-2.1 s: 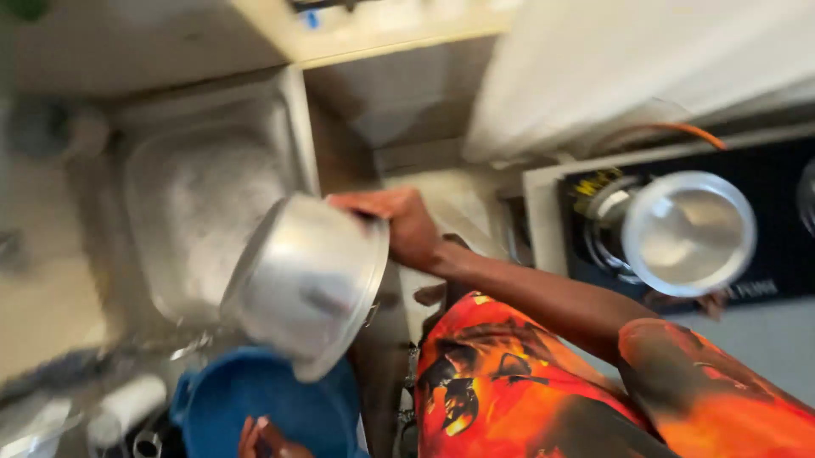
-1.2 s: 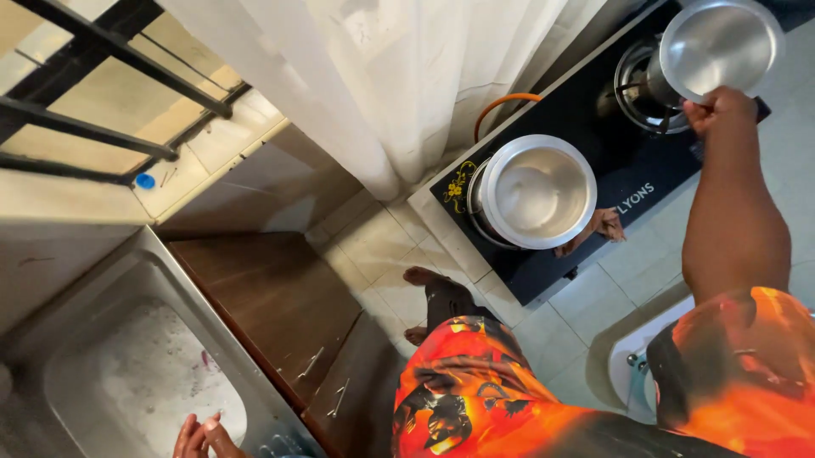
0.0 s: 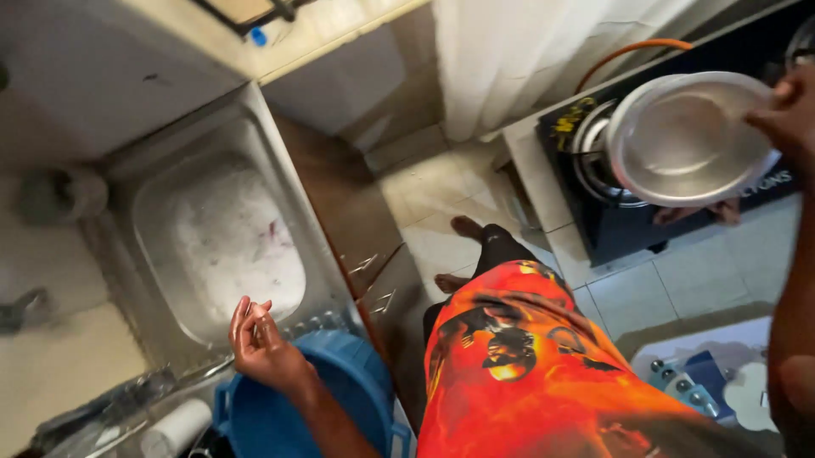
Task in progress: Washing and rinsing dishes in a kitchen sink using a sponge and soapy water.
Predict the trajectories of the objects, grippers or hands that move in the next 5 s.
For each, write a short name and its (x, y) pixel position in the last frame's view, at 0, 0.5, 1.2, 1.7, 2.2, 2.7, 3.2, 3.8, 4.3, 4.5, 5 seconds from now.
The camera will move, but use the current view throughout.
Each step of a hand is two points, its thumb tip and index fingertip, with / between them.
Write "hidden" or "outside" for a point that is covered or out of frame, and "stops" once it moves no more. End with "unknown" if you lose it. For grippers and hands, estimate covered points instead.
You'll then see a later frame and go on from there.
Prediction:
small aluminium pot: (691, 137) (378, 87) (205, 223) (208, 277) (189, 291) (188, 302) (192, 299) (183, 285) stops
beige soap bar: hidden hidden hidden hidden hidden hidden hidden (295, 247) (234, 289) (216, 284) (212, 262)
left hand: (258, 305)/(268, 308) (211, 398)/(222, 388) (232, 260)/(242, 263) (217, 301)/(216, 304) (177, 314)/(180, 325) (193, 313)/(192, 320) (209, 314)/(211, 316) (223, 305)/(246, 289) (243, 312)/(257, 297) (255, 289)/(256, 268) (247, 250)/(240, 254)
right hand: (748, 109)/(778, 87) (367, 86)/(349, 56) (189, 204)/(187, 201) (216, 161)/(206, 164) (246, 246)/(242, 248) (267, 241)/(264, 244) (282, 230)/(287, 236) (289, 257)/(293, 267) (220, 285)/(230, 284) (199, 285)/(207, 294) (215, 265)/(193, 259)

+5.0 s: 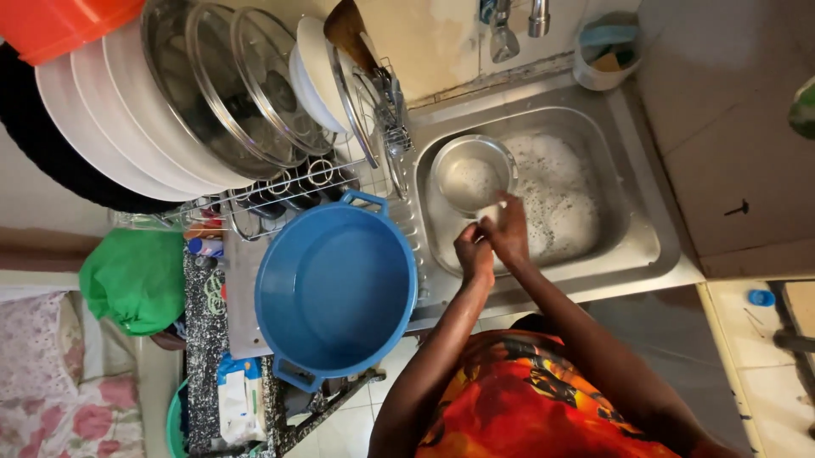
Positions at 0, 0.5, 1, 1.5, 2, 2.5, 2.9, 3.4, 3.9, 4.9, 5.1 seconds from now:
small aluminium pot: (472, 174) (472, 174) (468, 172) (482, 185) (471, 202) (496, 215) (480, 215) (485, 206) (492, 198) (508, 208) (513, 211)
beige soap bar: (488, 214) (507, 211) hidden hidden hidden hidden hidden hidden hidden hidden hidden
pink sponge: (488, 233) (499, 231) (514, 225) (546, 179) (498, 196) (477, 210) (475, 211) (501, 171) (523, 159) (504, 188) (503, 186)
left hand: (490, 228)/(487, 220) (507, 226)/(503, 215) (496, 211)/(491, 201) (470, 176)/(472, 183) (444, 184)/(460, 193) (458, 198)/(477, 211) (457, 198)/(474, 210) (456, 183)/(470, 197) (460, 186)/(471, 198) (483, 195)/(488, 219) (488, 189)/(490, 225)
right hand: (484, 219)/(494, 195) (509, 210)/(503, 200) (530, 217)/(520, 213) (551, 171)/(543, 159) (498, 209)/(493, 183) (477, 201)/(470, 177) (478, 199)/(476, 182) (507, 180)/(502, 148) (523, 165)/(520, 143) (514, 194)/(508, 171) (514, 184)/(509, 172)

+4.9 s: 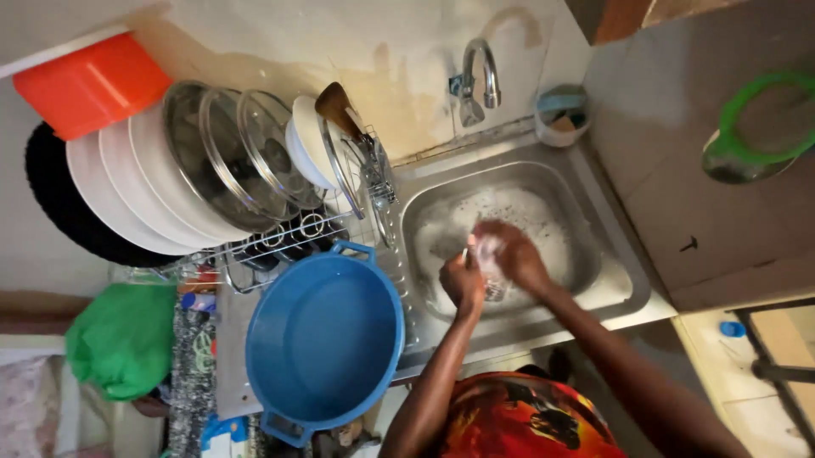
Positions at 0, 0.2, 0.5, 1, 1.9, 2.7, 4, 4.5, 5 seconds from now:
small aluminium pot: (492, 265) (496, 267) (494, 273) (502, 249) (481, 248) hidden (482, 232) (506, 255) (490, 245)
pink sponge: (486, 247) (485, 245) (478, 251) (531, 205) (487, 225) hidden hidden (512, 202) (494, 257)
left hand: (468, 254)/(475, 276) (472, 248)/(476, 280) (450, 241)/(472, 275) (435, 212)/(461, 251) (462, 235)/(463, 248) (569, 195)/(547, 215) (428, 218)/(434, 226) (480, 225)/(474, 256) (462, 228)/(468, 248)
right hand: (496, 252)/(489, 232) (495, 243)/(490, 232) (485, 238)/(467, 240) (538, 216)/(523, 203) (490, 239)/(493, 216) (563, 157)/(560, 147) (490, 214)/(483, 210) (501, 204)/(501, 201) (488, 256)/(479, 247)

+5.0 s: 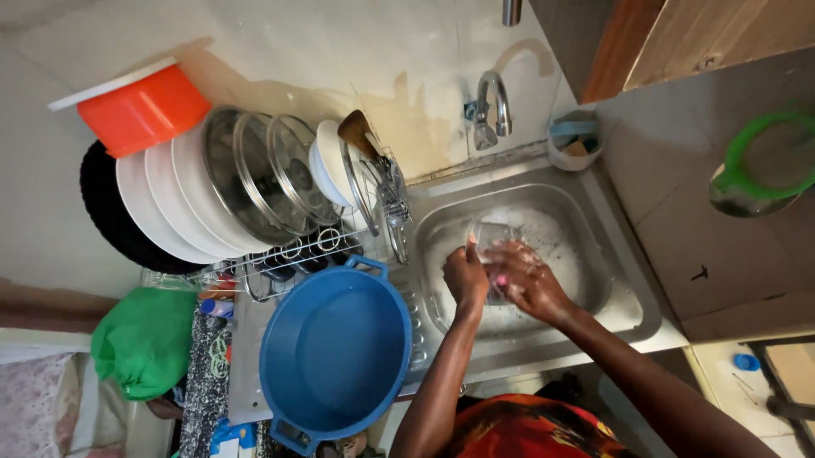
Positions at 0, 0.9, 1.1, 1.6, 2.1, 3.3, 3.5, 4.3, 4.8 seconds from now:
small aluminium pot: (500, 261) (502, 274) (512, 274) (525, 264) (505, 276) (500, 256) (499, 256) (487, 260) (500, 267)
pink sponge: (503, 274) (499, 244) (518, 235) (515, 237) (511, 238) (486, 277) (512, 223) hidden hidden
left hand: (472, 243)/(478, 263) (483, 259)/(474, 272) (496, 254)/(481, 280) (478, 274)/(479, 281) (479, 251)/(480, 272) (453, 239)/(468, 245) (462, 243)/(471, 249) (466, 272)/(480, 290) (522, 316)/(520, 302)
right hand: (497, 273)/(489, 263) (503, 256)/(504, 235) (511, 238)/(511, 220) (543, 232)/(534, 233) (502, 235)/(504, 233) (507, 284)/(480, 250) (502, 230)/(499, 222) (533, 269)/(512, 263) (527, 279)/(540, 284)

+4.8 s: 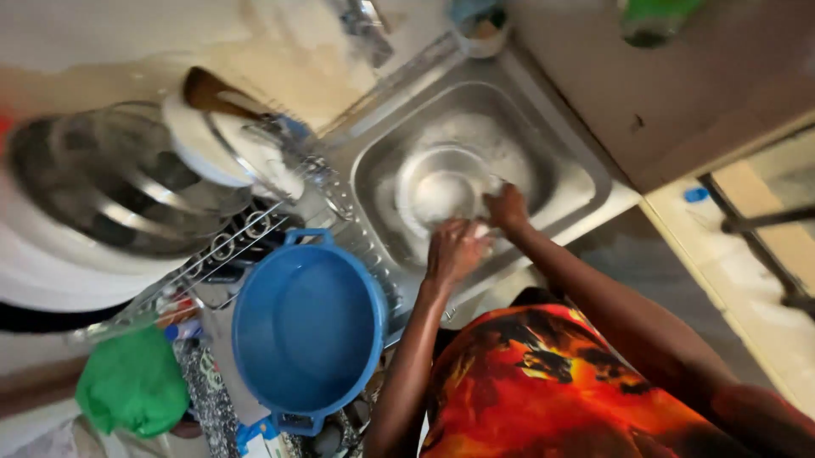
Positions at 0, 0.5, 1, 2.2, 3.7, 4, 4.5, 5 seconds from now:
small aluminium pot: (446, 191) (443, 198) (451, 205) (445, 195) (431, 189) (434, 177) (442, 186) (450, 181)
pink sponge: hidden (499, 180) (435, 216) (424, 208) hidden hidden (441, 198) (447, 195)
left hand: (480, 233)/(474, 220) (406, 211)/(394, 187) (419, 217)/(405, 191) (412, 214)/(400, 182) (400, 193)/(395, 180) (402, 179)/(396, 163) (406, 191)/(396, 176) (403, 194)/(391, 173)
right hand: (477, 192)/(492, 192) (492, 169)/(493, 172) (435, 222)/(443, 224) (429, 218)/(433, 212) (429, 221)/(409, 212) (432, 232)/(425, 219) (451, 227)/(438, 208) (440, 217)/(442, 216)

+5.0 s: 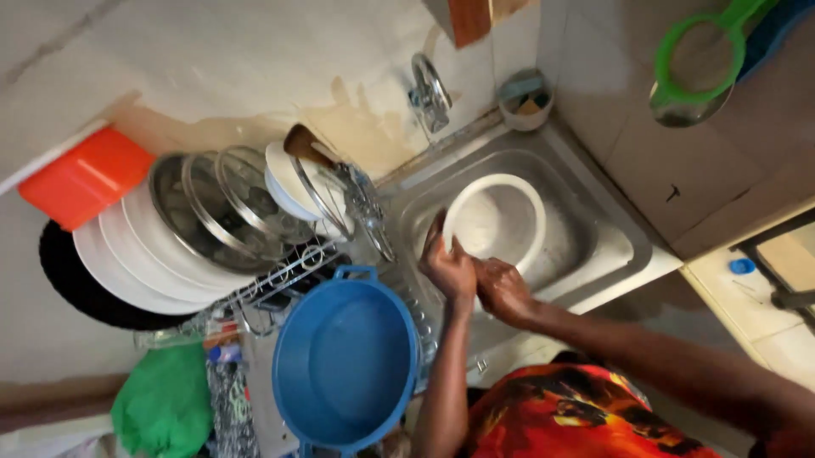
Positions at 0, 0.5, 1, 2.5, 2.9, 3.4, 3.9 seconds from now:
small aluminium pot: (494, 229) (482, 241) (477, 238) (485, 252) (490, 248) (487, 246) (490, 239)
pink sponge: (488, 246) (494, 243) hidden (458, 258) hidden hidden hidden
left hand: (451, 238)/(442, 218) (449, 239)/(443, 226) (441, 252)/(430, 233) (452, 266)/(443, 239) (456, 265)/(447, 237) (451, 261)/(442, 232) (452, 253)/(443, 224)
right hand: (480, 266)/(482, 266) (500, 259)/(490, 254) (471, 302)/(456, 278) (462, 258)/(470, 265) (472, 243)/(478, 248) (462, 247)/(458, 244) (468, 236)/(472, 236)

